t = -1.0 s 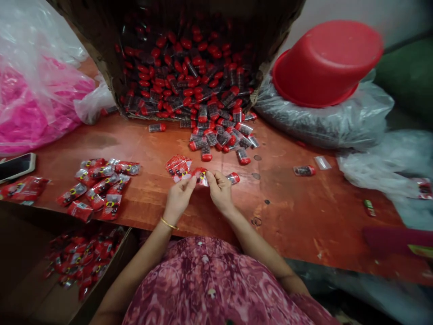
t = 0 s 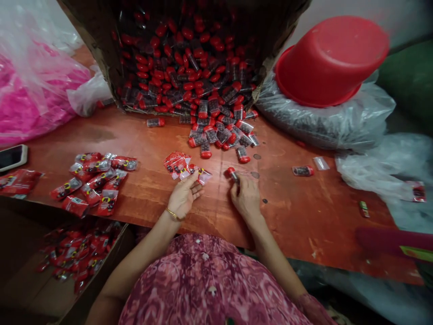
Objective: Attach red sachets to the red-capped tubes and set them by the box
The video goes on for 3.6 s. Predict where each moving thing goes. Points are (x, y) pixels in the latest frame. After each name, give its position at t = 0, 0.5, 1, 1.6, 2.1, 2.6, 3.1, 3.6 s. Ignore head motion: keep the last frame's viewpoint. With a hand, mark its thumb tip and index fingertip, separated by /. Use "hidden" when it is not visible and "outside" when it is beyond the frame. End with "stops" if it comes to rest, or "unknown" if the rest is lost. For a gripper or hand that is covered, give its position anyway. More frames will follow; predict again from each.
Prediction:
red-capped tube: (233, 176) (220, 194) (211, 185) (203, 180) (189, 176) hidden hidden hidden
red printed sachet sleeve: (202, 175) (204, 177) (200, 171) (195, 170) (186, 173) hidden hidden hidden
bunch of sleeved tubes: (93, 184) (93, 184) (93, 184) (93, 184) (93, 184) (93, 184) (81, 182) (80, 240)
red-capped tube: (242, 154) (242, 154) (242, 154) (242, 154) (242, 154) (236, 159) (231, 161) (234, 158)
left hand: (199, 170)/(198, 174) (205, 175)/(202, 180) (208, 177)/(205, 179) (204, 175)/(205, 179) (197, 181)/(198, 183) (113, 187)/(130, 174) (125, 152)/(120, 150) (84, 189)/(68, 208)
right hand: (235, 184)/(234, 175) (225, 197)/(221, 195) (216, 190)/(212, 188) (204, 185)/(203, 185) (191, 185)/(201, 183) (235, 165)/(238, 156) (229, 168)/(232, 158) (229, 166)/(232, 157)

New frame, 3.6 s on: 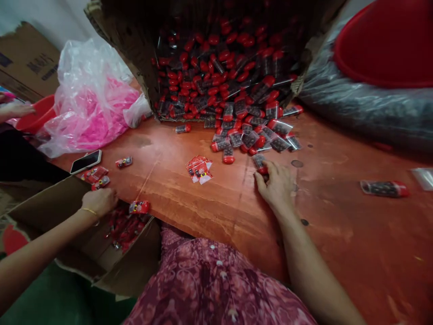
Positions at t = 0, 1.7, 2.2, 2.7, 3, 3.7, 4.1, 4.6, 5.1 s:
bunch of sleeved tubes: (120, 221) (119, 233) stops
red-capped tube: (260, 164) (258, 166) (260, 165) (255, 183) (235, 200) (220, 199) (206, 188) (197, 184) (192, 183)
red printed sachet sleeve: hidden (207, 178) (200, 178) (204, 183) (203, 186) (201, 186) (193, 178) (186, 176) (186, 176)
left hand: (127, 183)/(117, 196) (219, 182)/(219, 190) (211, 174)/(211, 177) (215, 177)/(216, 181) (216, 178)/(215, 183) (222, 185)/(222, 185) (216, 180)/(216, 183) (212, 173)/(213, 177) (213, 177)/(217, 181)
right hand: (256, 173)/(261, 162) (226, 173)/(225, 184) (262, 166)/(249, 160) (257, 189)/(259, 178) (242, 206)/(241, 190) (229, 203)/(229, 190) (226, 194)/(228, 188) (217, 187)/(224, 191) (216, 186)/(220, 188)

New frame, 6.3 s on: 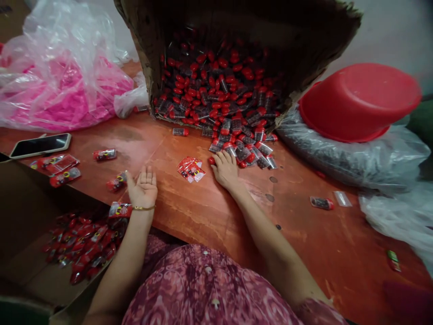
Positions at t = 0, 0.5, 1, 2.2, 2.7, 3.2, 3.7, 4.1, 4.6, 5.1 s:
red-capped tube: (214, 160) (231, 186) (236, 180) (230, 185) (232, 205) (231, 211) (229, 209) (228, 201) (216, 191) (159, 170)
red printed sachet sleeve: hidden hidden (212, 173) (206, 183) (214, 188) (214, 192) (214, 194) (216, 189) (210, 183) (156, 170)
red-capped tube: hidden (236, 193) (261, 193) stops
left hand: (130, 170)/(144, 168) (196, 175)/(197, 172) (209, 182)/(207, 171) (203, 180)/(203, 184) (216, 184)/(212, 190) (216, 185)/(213, 193) (216, 190)/(215, 194) (225, 197)/(219, 192) (222, 191)/(218, 194) (160, 169)/(169, 172)
right hand: (212, 165)/(212, 156) (228, 193)/(230, 181) (213, 175)/(208, 180) (232, 184)/(226, 179) (228, 209)/(225, 208) (229, 212)/(225, 212) (227, 211)/(223, 210) (227, 203)/(223, 203) (223, 200)/(221, 203) (238, 189)/(234, 186)

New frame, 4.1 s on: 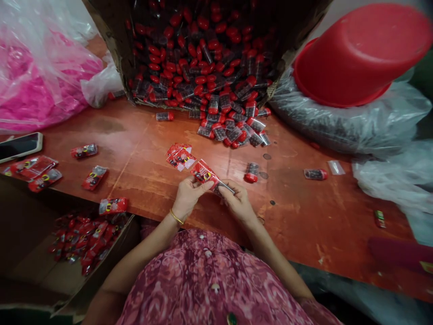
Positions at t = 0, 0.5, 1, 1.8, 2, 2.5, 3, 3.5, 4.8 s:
red-capped tube: (218, 185) (205, 177) (142, 162) (107, 174) stops
red printed sachet sleeve: (205, 174) (199, 169) (139, 162) (105, 174) stops
red-capped tube: (251, 172) (251, 172) (251, 172) (222, 173) (227, 170) (227, 170) (227, 179) (222, 185) (215, 191)
red printed sachet sleeve: hidden hidden hidden hidden (193, 159) (193, 167) (192, 169) (197, 172) (200, 176)
left hand: (215, 182)/(209, 177) (211, 176)/(208, 179) (144, 161)/(155, 163) (185, 162)/(188, 157) (190, 164)/(193, 156) (195, 169)/(193, 175) (193, 167)/(192, 169) (197, 169)/(197, 172) (199, 169)/(200, 176)
right hand: (217, 187)/(214, 188) (214, 185)/(213, 188) (229, 172)/(226, 169) (214, 169)/(213, 163) (199, 163)/(198, 162) (201, 172)/(197, 180) (232, 179)/(222, 170) (225, 191)/(223, 181) (218, 199)/(216, 186)

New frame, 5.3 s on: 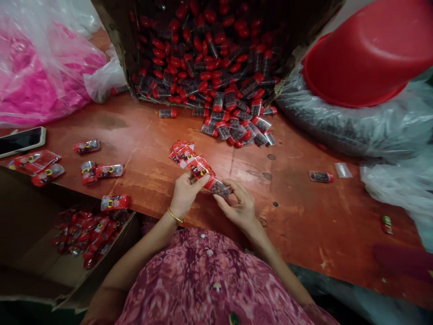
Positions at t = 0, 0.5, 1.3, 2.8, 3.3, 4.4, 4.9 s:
red-capped tube: (217, 186) (205, 184) (208, 173) (194, 172) (109, 193) (101, 190) (101, 190)
red printed sachet sleeve: (202, 170) (190, 172) (199, 161) (189, 168) (107, 195) (100, 191) (100, 191)
red printed sachet sleeve: hidden hidden hidden hidden hidden (197, 158) (208, 170)
left hand: (210, 176)/(206, 172) (210, 173)/(209, 170) (206, 165)/(209, 168) (204, 171)/(210, 176) (107, 165)/(127, 162) (195, 163)/(197, 155) (206, 170)/(206, 171)
right hand: (219, 195)/(220, 183) (205, 192)/(206, 180) (207, 181)/(208, 169) (201, 175)/(206, 187) (225, 140)/(225, 128) (202, 163)/(199, 163) (210, 170)/(208, 181)

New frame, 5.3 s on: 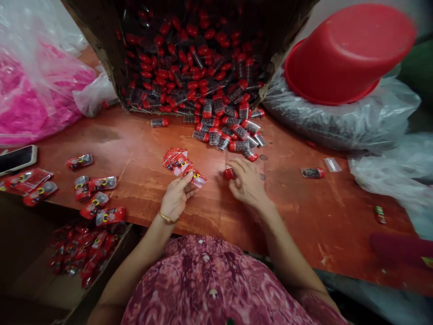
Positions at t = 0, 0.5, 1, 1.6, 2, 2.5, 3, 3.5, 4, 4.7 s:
red-capped tube: (231, 173) (225, 198) (222, 201) (223, 200) (221, 194) (211, 188) (204, 184) (198, 181) (109, 199) (103, 202)
red printed sachet sleeve: (194, 176) (201, 177) (205, 180) (206, 185) (207, 178) (200, 175) (195, 175) (194, 176) (106, 201) (101, 204)
red-capped tube: (241, 167) (241, 167) (241, 167) (241, 167) (241, 167) (241, 167) (241, 167) (241, 167) (236, 166) (212, 175)
left hand: (195, 172)/(194, 176) (202, 174)/(200, 178) (205, 178)/(205, 183) (208, 180)/(206, 184) (215, 186)/(207, 179) (213, 181)/(212, 182) (211, 181)/(211, 182) (207, 185)/(211, 189) (115, 179)/(132, 176) (181, 166)/(183, 162)
right hand: (229, 177)/(223, 167) (229, 198)/(224, 200) (225, 199)/(221, 202) (225, 199)/(222, 202) (224, 194)/(218, 193) (217, 190)/(213, 190) (212, 190)/(211, 189) (198, 191)/(213, 190) (232, 169)/(232, 163) (212, 176)/(209, 172)

